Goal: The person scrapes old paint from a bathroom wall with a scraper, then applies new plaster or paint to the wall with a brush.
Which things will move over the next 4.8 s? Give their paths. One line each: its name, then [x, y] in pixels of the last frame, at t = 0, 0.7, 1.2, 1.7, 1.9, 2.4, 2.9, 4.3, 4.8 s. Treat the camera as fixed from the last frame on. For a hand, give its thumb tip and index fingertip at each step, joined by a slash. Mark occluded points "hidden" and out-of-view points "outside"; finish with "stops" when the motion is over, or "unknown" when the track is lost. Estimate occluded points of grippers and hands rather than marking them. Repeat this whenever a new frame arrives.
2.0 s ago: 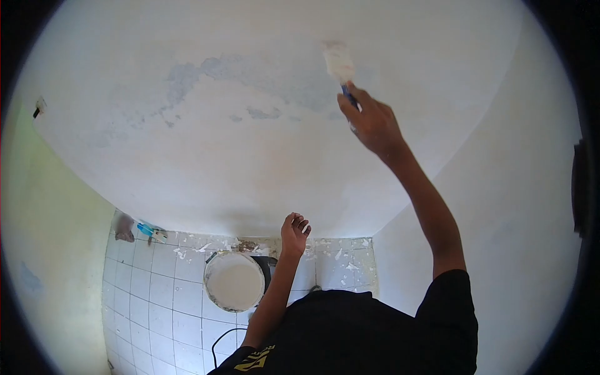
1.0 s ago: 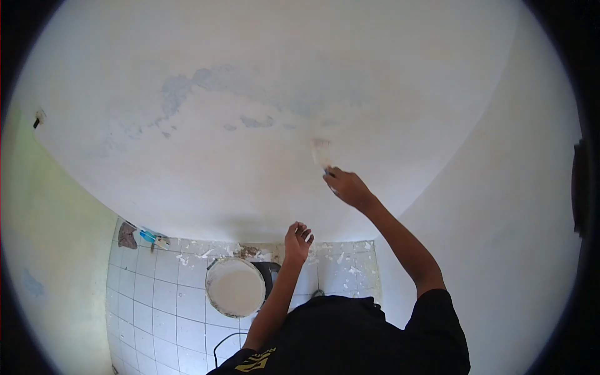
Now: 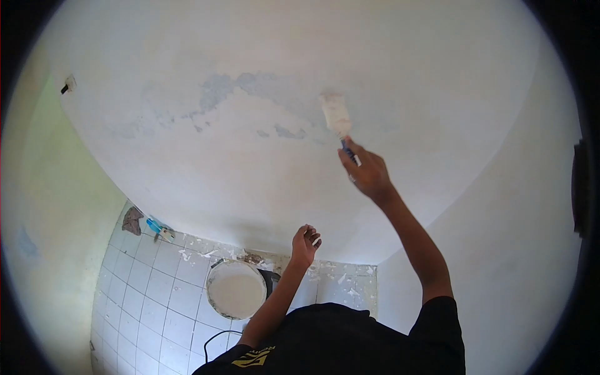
paintbrush with blue patterned handle: [342, 129] [324, 131] [320, 175] [328, 163] [322, 178] [321, 157] [339, 161] [340, 172] [340, 186]
right hand: [345, 163]/[341, 155] [331, 151]/[326, 143] [323, 182]/[325, 180] [332, 183]/[330, 179] [326, 188]/[325, 182] [336, 175]/[331, 169] [346, 169]/[347, 164] [358, 189]/[360, 184] [345, 188]/[349, 186]

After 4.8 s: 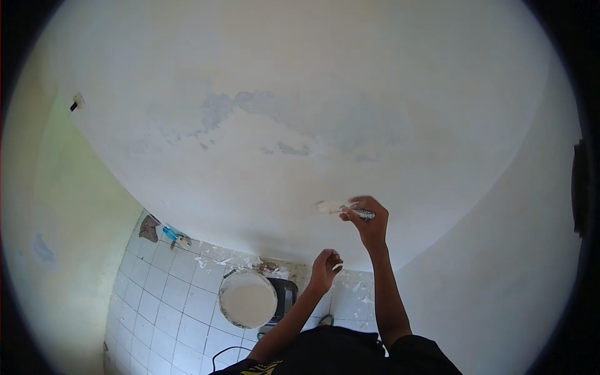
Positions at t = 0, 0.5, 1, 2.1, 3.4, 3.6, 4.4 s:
paintbrush with blue patterned handle: [343, 208] [332, 192] [313, 150] [322, 138] [249, 284] [243, 297] [241, 302]
left hand: [329, 251]/[333, 254] [295, 257]/[299, 259] [274, 251]/[278, 253] [264, 245]/[268, 247] [197, 276]/[199, 276] [205, 294]/[205, 293] unknown
right hand: [348, 211]/[352, 208] [334, 193]/[338, 188] [314, 151]/[317, 144] [326, 165]/[319, 158] [258, 282]/[258, 280] [246, 295]/[246, 295] [239, 302]/[238, 302]

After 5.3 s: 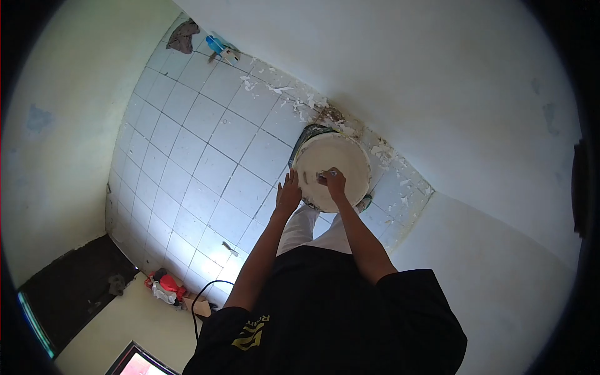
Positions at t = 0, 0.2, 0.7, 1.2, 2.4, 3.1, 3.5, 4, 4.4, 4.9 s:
paintbrush with blue patterned handle: [321, 175] [326, 170] [361, 178] [514, 187] [563, 168] [535, 160] hidden [530, 161] hidden [520, 125]
left hand: [298, 190]/[294, 171] [298, 189]/[294, 171] [296, 159]/[297, 156] [378, 142]/[381, 140] [443, 163]/[445, 162] [450, 165]/[452, 165] unknown
right hand: [324, 173]/[324, 174] [336, 170]/[334, 169] [376, 187]/[374, 185] [510, 209]/[510, 209] [551, 180]/[555, 183] [523, 176]/[529, 173] unknown

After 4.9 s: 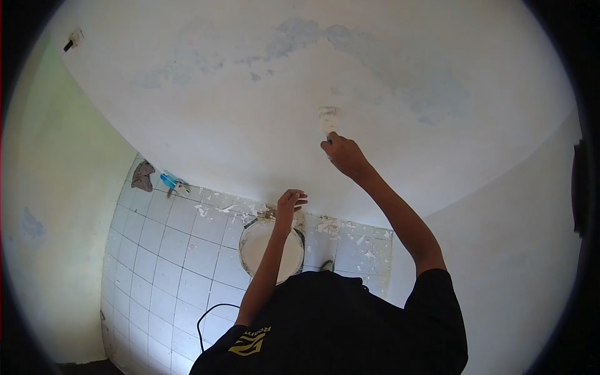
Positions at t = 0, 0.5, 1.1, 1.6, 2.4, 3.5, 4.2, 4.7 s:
paintbrush with blue patterned handle: [329, 129] [336, 90] [340, 118] [332, 83] [335, 122] [340, 152] [354, 120] [368, 164]
right hand: [330, 149]/[329, 145] [342, 119]/[338, 113] [338, 117]/[341, 120] [333, 104]/[332, 98] [335, 140]/[333, 134] [339, 150]/[341, 148] [359, 137]/[361, 132] [380, 174]/[382, 172]

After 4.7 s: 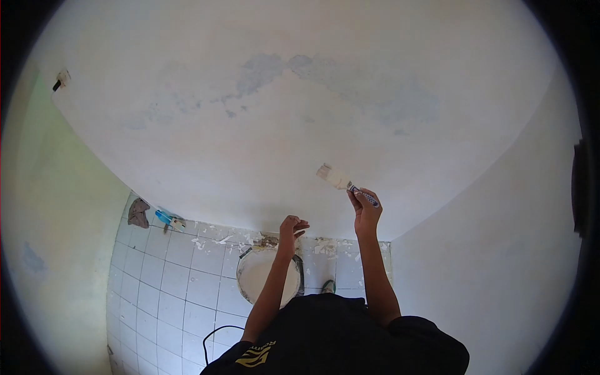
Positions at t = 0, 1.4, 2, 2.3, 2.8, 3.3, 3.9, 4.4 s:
paintbrush with blue patterned handle: [346, 185] [334, 208] [279, 249] [273, 275] [313, 249] [333, 208] [338, 119] [350, 94]
left hand: [296, 219]/[299, 221] [286, 236]/[286, 237] [224, 261]/[226, 263] [213, 269]/[216, 271] [303, 276]/[312, 268] [336, 223]/[339, 220] [336, 186]/[343, 183] [333, 193]/[341, 196]
right hand: [359, 193]/[361, 190] [342, 216]/[345, 215] [299, 250]/[295, 249] [290, 277]/[289, 277] [329, 266]/[328, 263] [345, 229]/[342, 232] [359, 139]/[360, 137] [367, 113]/[368, 116]

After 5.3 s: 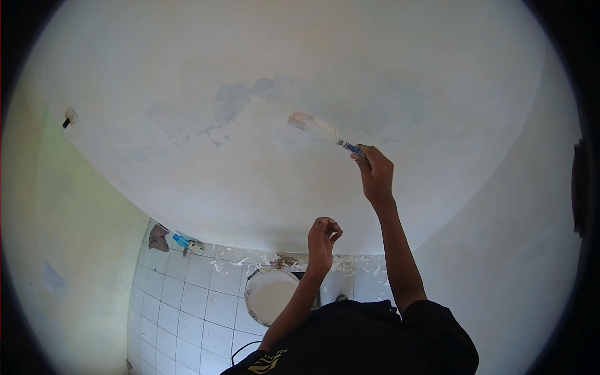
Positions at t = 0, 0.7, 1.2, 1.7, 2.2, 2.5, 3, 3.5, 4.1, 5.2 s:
paintbrush with blue patterned handle: [332, 137] [342, 126] [348, 152] [312, 116] [360, 141] [349, 119] [391, 149] [376, 154] [391, 106] [399, 100]
right hand: [358, 154]/[359, 145] [356, 146]/[359, 150] [356, 177]/[351, 174] [324, 132]/[329, 128] [368, 153]/[370, 152] [361, 135]/[367, 133] [398, 171]/[397, 167] [393, 166]/[394, 161] [400, 128]/[406, 122] [405, 127]/[406, 121]

